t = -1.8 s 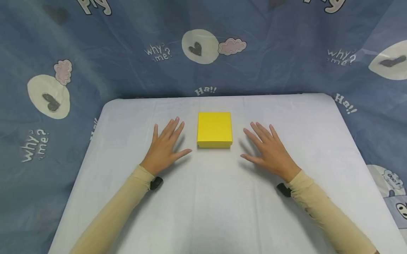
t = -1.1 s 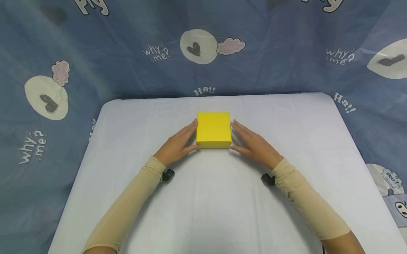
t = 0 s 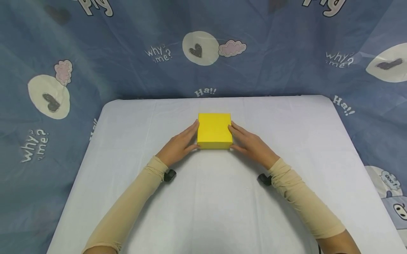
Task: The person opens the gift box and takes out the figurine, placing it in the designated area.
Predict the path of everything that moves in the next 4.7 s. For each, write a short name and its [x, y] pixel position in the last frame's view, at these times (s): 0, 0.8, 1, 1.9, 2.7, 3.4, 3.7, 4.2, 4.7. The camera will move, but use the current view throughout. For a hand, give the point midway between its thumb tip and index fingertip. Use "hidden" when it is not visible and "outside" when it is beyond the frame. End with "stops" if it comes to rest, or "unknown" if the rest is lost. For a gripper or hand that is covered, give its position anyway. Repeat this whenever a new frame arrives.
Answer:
yellow gift box lid: [215, 130] [215, 124] [215, 119] [211, 122] [194, 114] [178, 119] [173, 125] [169, 134] [168, 136]
left hand: [194, 134] [192, 130] [191, 128] [186, 123] [173, 119] [155, 121] [150, 125] [147, 132] [148, 134]
right hand: [223, 137] [225, 131] [226, 129] [223, 126] [211, 116] [189, 118] [186, 124] [183, 131] [180, 133]

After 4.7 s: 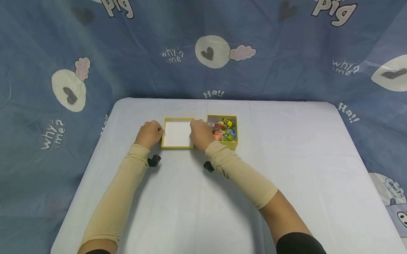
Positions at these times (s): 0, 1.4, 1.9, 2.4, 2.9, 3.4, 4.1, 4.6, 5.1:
left hand: [158, 132] [159, 131] [167, 126] [199, 128] [206, 130] stops
right hand: [188, 131] [187, 129] [195, 127] [209, 133] stops

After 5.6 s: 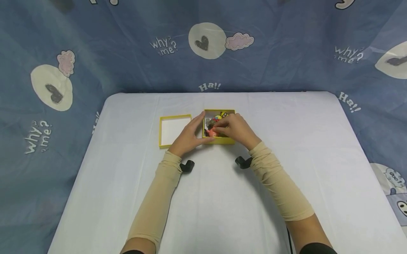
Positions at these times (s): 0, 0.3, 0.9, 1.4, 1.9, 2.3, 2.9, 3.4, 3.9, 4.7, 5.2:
yellow figurine with pink hat and green outfit: [213, 133] [213, 131] [215, 128] [221, 123] [230, 120] [238, 120] [246, 123] [253, 126] stops
right hand: [207, 130] [207, 128] [210, 122] [219, 115] [229, 112] [236, 112] [244, 115] [251, 119] [253, 120] [254, 119] [249, 120]

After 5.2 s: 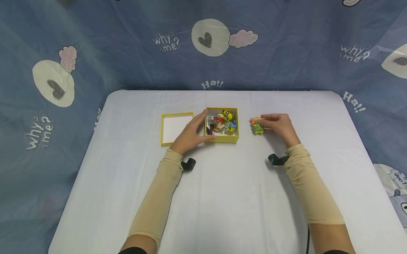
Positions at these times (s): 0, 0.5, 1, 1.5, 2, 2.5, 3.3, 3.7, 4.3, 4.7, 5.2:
right hand: [252, 119] [250, 120] [250, 120] [251, 120] [251, 119] [253, 119] [244, 110] [226, 115] [212, 122] [209, 123] [209, 126]

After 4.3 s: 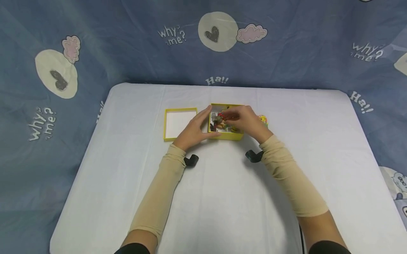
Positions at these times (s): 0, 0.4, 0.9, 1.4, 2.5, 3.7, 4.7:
small gray-headed figurine in green and white: [221, 125] [221, 125] [218, 124] [219, 124] [219, 122] [241, 115] [266, 112]
right hand: [217, 119] [214, 120] [213, 123] [213, 123] [214, 120] [237, 110] [261, 108]

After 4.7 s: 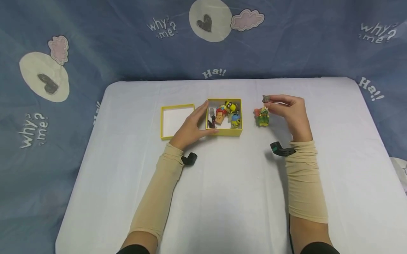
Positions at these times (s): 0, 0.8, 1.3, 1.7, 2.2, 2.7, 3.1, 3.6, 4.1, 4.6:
small gray-headed figurine in green and white: [265, 106] [276, 114] [274, 116] [274, 116] [274, 116] [275, 117] stops
right hand: [260, 101] [270, 109] [268, 111] [267, 111] [269, 112] [271, 111] [272, 106] [262, 99] [241, 103] [227, 107]

